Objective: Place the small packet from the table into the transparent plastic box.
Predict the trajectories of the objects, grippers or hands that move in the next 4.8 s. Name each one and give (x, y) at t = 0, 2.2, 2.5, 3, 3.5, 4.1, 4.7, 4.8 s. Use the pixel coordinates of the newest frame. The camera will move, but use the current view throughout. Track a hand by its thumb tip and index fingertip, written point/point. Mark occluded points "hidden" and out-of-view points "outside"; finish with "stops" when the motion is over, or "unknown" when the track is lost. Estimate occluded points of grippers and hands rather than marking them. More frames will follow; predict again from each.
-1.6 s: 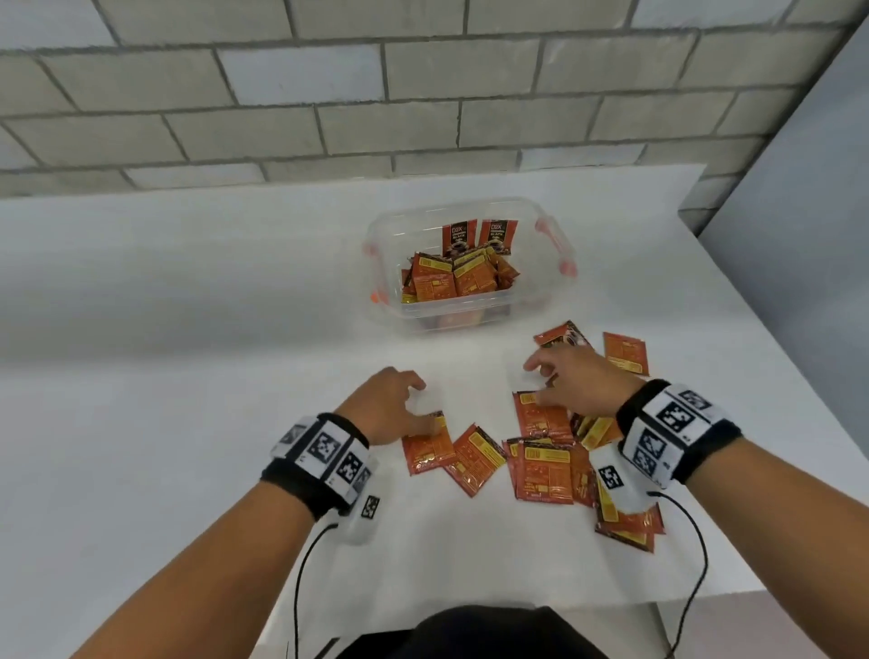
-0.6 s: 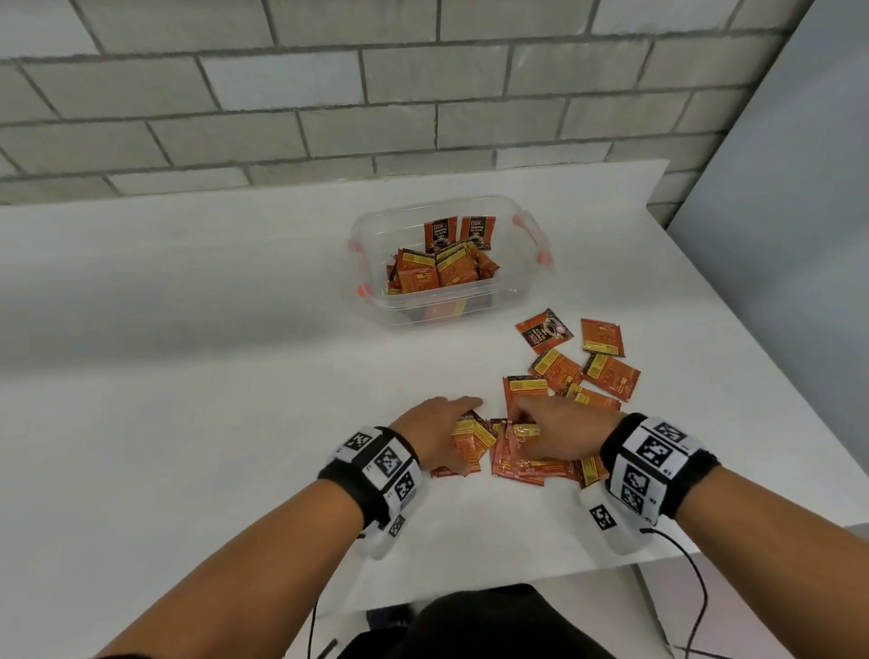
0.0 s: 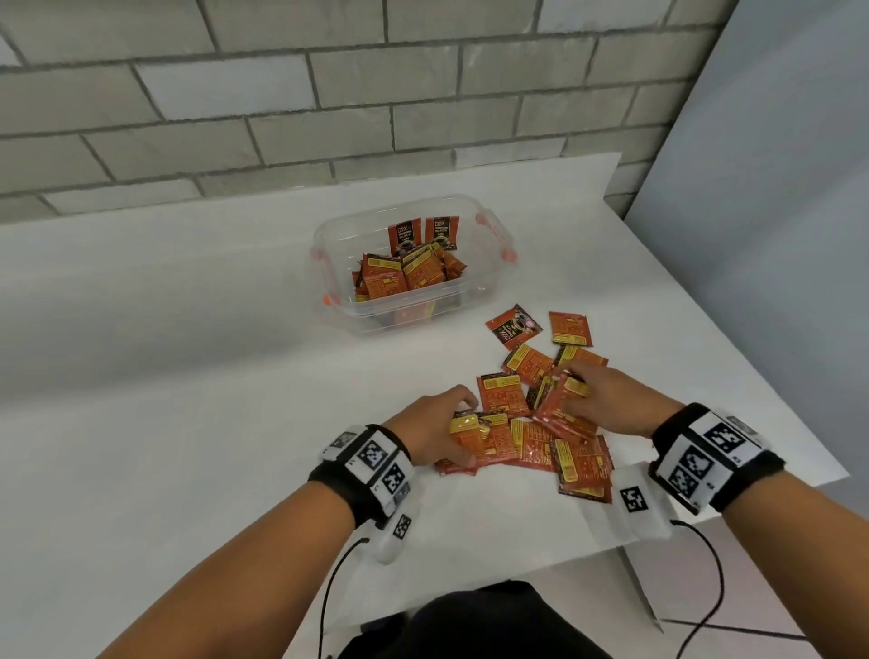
small bunch of orange packets: (474, 440) (383, 267) hidden hidden hidden hidden hidden hidden
small bunch of orange packets: (558, 397) (414, 253) hidden hidden hidden hidden hidden hidden
handful of orange packets: hidden (534, 445) (534, 445) (534, 445) (540, 449) (537, 386) (532, 365) (523, 355)
handful of orange packets: (584, 469) (584, 469) (584, 469) (584, 469) (584, 473) (606, 393) (587, 371) (592, 368)
left hand: (478, 461)/(478, 409) (369, 238)/(374, 249) (368, 235)/(361, 246) (504, 318)/(495, 317) (549, 461)/(550, 422) (553, 390)/(550, 356) (549, 392)/(541, 350) (540, 375)/(533, 344)
right hand: (556, 403)/(547, 377) (396, 234)/(417, 239) (417, 225)/(426, 235) (537, 276)/(534, 273) (579, 477)/(574, 434) (607, 388)/(606, 370) (582, 370)/(589, 357) (587, 366)/(592, 354)

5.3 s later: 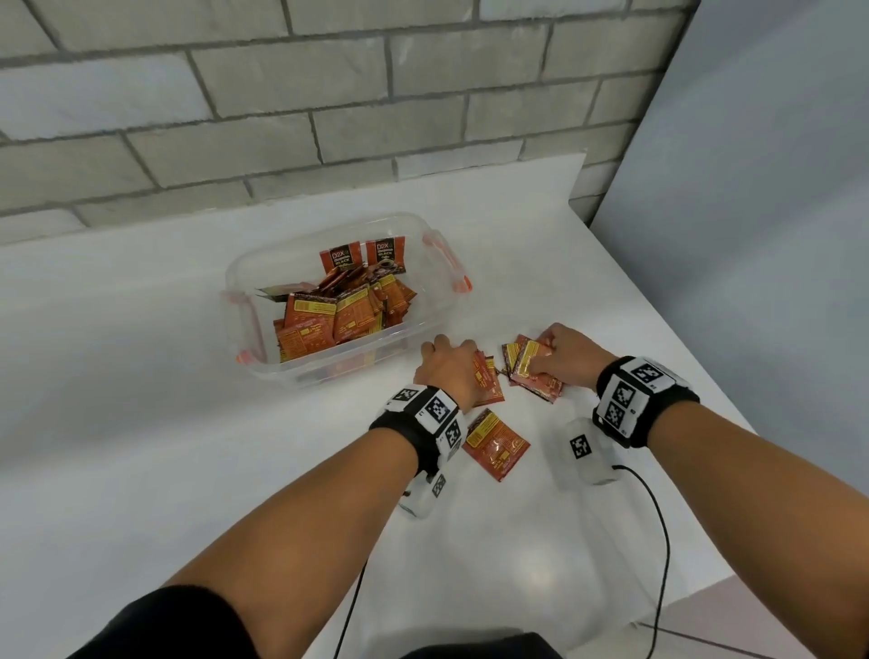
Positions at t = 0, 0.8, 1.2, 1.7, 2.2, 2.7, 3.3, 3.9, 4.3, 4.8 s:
transparent plastic box: (346, 302) (346, 302) (346, 302) (346, 302) (346, 302) (346, 302) (352, 295) (377, 397) (392, 466) (398, 478)
black and orange coffee packet: (460, 366) (460, 366) (460, 366) (461, 370) (458, 392) (285, 324) (315, 613) stops
orange packet with yellow label: (496, 444) (496, 444) (496, 444) (496, 444) (501, 430) (361, 302) (403, 559) stops
handful of orange packets: (486, 379) (280, 285) stops
handful of orange packets: (531, 367) (340, 270) (327, 272) stops
left hand: (491, 389)/(469, 351) (282, 271)/(278, 273) (288, 253)/(252, 252) (455, 368)/(450, 358) (459, 405)/(439, 372) (265, 300)/(275, 294) (259, 335)/(224, 296) (232, 447)/(213, 410) (228, 540)/(208, 481) (215, 519)/(207, 466)
right hand: (527, 369)/(538, 344) (349, 262)/(341, 268) (337, 247)/(342, 240) (485, 412)/(494, 399) (497, 442)/(513, 423) (369, 307)/(367, 280) (440, 274)/(456, 244) (497, 375)/(489, 365) (525, 450)/(515, 431) (528, 451)/(518, 420)

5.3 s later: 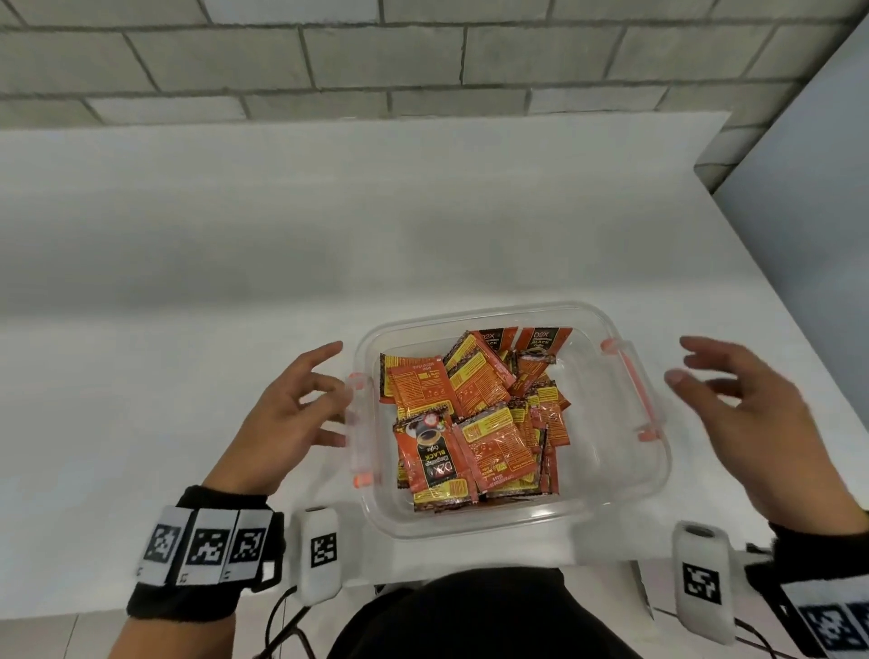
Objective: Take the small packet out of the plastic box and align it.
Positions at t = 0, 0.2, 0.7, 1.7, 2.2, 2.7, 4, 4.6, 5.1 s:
stack of orange coffee packets: hidden hidden hidden (417, 373) (417, 373) (417, 373) (417, 373) (417, 373) (382, 380)
left hand: (350, 390)/(347, 341) (341, 379)/(344, 332) (361, 390)/(365, 347) (356, 384)/(372, 350) (363, 398)/(371, 359) stops
right hand: (671, 371)/(675, 341) (553, 360)/(547, 347) (459, 368)/(475, 368) (464, 349)/(483, 350) (497, 360)/(505, 355) (471, 315)/(473, 350) (467, 344)/(483, 356) (371, 350)/(407, 315) (364, 366)/(386, 303)

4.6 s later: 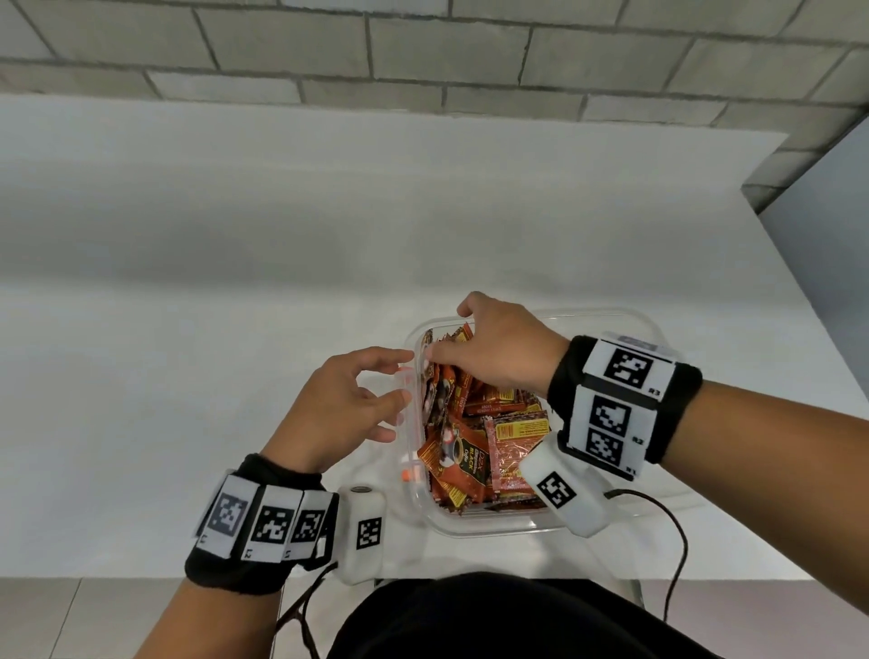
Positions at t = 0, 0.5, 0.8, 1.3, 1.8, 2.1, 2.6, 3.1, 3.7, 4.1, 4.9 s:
stack of orange coffee packets: (444, 380) (441, 376) (436, 371) (454, 365) (492, 294) (498, 304) (365, 324) (342, 362) (343, 370) (341, 372) (347, 339)
single orange and black packet: hidden hidden hidden hidden hidden hidden (483, 348) (483, 348) (483, 348) (471, 347) (499, 295)
left hand: (410, 389)/(417, 352) (411, 389)/(418, 351) (411, 389)/(415, 351) (411, 388)/(415, 352) (437, 266)/(456, 271) (533, 266)/(532, 256) (369, 311)/(387, 259) (347, 354)/(372, 312) (350, 361)/(374, 317) (347, 364)/(372, 320) (354, 321)/(378, 269)
right hand: (422, 345)/(455, 312) (414, 360)/(436, 299) (398, 376)/(430, 296) (457, 359)/(461, 285) (507, 309)/(509, 211) (501, 320)/(501, 230) (553, 327)/(572, 301) (504, 369)/(515, 377) (498, 313)/(493, 358) (502, 347)/(500, 334) (531, 284)/(529, 288)

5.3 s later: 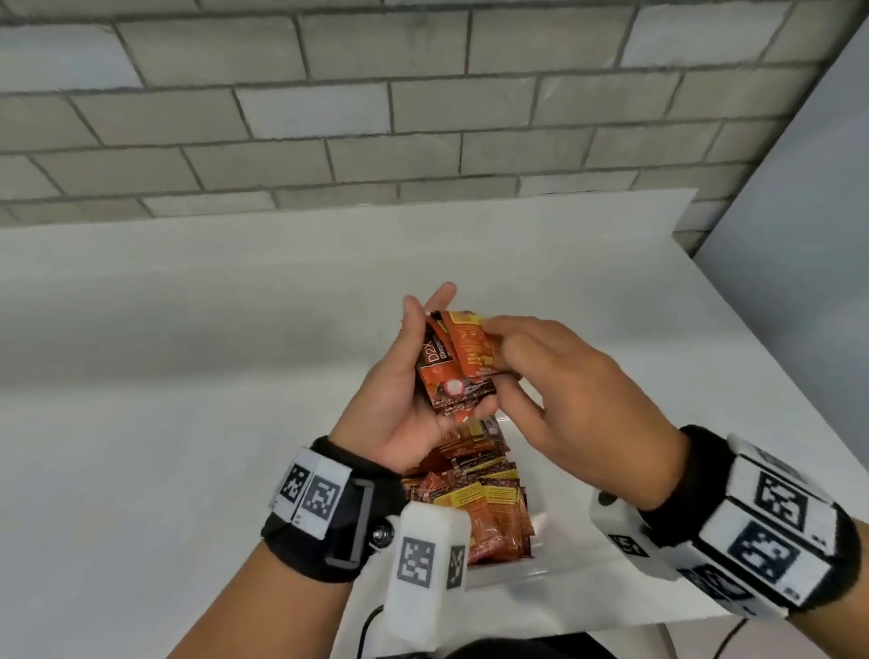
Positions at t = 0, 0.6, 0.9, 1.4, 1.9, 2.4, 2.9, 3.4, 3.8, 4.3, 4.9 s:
stack of orange coffee packets: (455, 361) (478, 372) (494, 368) (491, 394) (494, 398) (511, 401) (517, 396) (510, 401) (517, 389) (512, 377) (514, 386)
single orange and black packet: (471, 345) (518, 367) (557, 351) (561, 364) (552, 386) (560, 408) (566, 398) (556, 406) (570, 383) (562, 378) (551, 390)
left hand: (423, 299)/(467, 289) (487, 360)/(501, 319) (499, 375)/(506, 334) (488, 401)/(516, 383) (488, 418)/(508, 351) (509, 413)/(504, 357) (493, 412)/(501, 355) (493, 405)/(499, 378) (480, 394)/(492, 389) (482, 384)/(483, 368) (484, 393)/(491, 374)
right hand: (498, 373)/(493, 371) (514, 363)/(510, 353) (549, 343)/(534, 335) (557, 363)/(531, 350) (544, 382)/(535, 374) (548, 402)/(528, 382) (552, 390)/(533, 368) (543, 399)/(526, 373) (558, 377)/(533, 354) (546, 373)/(527, 348) (539, 384)/(520, 358)

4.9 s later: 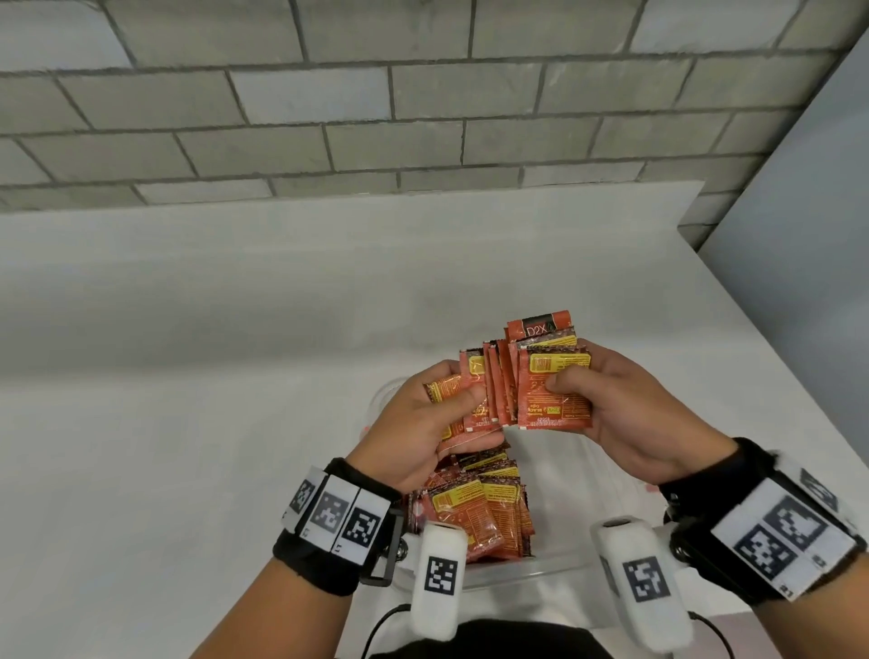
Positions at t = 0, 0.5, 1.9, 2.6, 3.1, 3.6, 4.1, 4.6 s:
stack of orange coffee packets: (516, 383) (541, 366) (498, 396) (510, 380) (505, 384) (509, 392) (490, 379) (498, 382)
single orange and black packet: (554, 389) (576, 376) hidden hidden hidden hidden hidden hidden
left hand: (485, 391)/(492, 371) (466, 369)/(469, 350) (509, 373)/(532, 365) (522, 347)/(534, 343) (526, 381)/(536, 363) (516, 387)/(536, 358) (503, 377)/(520, 341) (507, 424)/(525, 356)
right hand: (541, 381)/(522, 354) (562, 368)/(541, 338) (471, 464)/(474, 329) (478, 441)/(488, 296) (468, 441)/(485, 311) (531, 384)/(530, 324) (515, 411)/(505, 400) (518, 376)/(517, 341)

